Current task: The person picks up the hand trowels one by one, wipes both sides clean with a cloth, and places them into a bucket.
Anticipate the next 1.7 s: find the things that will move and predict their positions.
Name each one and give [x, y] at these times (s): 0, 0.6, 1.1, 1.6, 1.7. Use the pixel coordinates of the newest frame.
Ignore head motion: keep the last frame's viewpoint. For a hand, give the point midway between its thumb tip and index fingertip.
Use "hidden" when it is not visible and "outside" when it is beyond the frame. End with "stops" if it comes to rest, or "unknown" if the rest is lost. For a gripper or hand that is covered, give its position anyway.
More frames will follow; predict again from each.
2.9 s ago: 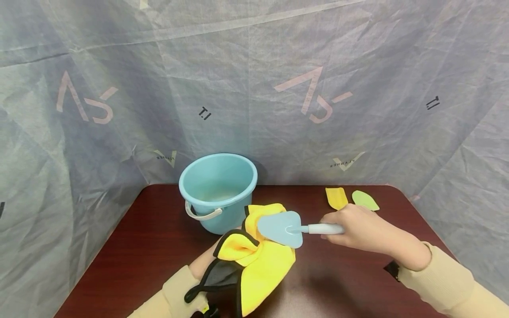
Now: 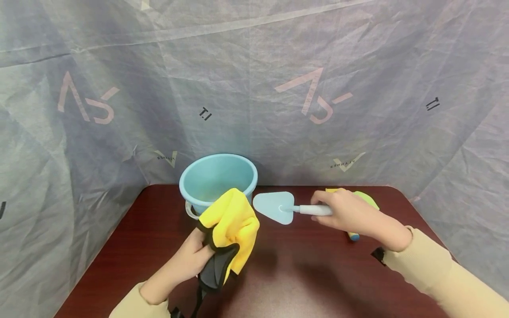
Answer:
light blue trowel with white handle: [291, 208] [262, 178] [237, 171] [224, 182] [223, 186]
yellow and gray cloth: [228, 234] [246, 242] [262, 248] [264, 252] [263, 252]
left hand: [228, 229] [237, 238] [253, 245] [256, 251] [256, 251]
right hand: [316, 215] [287, 183] [260, 174] [242, 182] [240, 183]

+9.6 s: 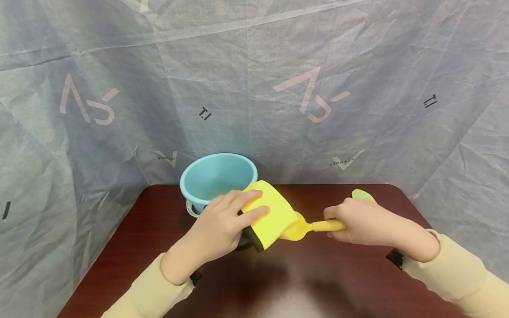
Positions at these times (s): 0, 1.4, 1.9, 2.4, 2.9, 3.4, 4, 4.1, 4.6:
yellow and gray cloth: hidden [272, 239] [266, 239] [261, 238] [253, 238] [246, 240] [237, 237] [236, 235] [249, 228]
yellow square-bladed trowel: hidden [305, 240] [304, 241] [308, 239] [313, 239] [315, 237] [314, 235] [314, 235] [310, 236]

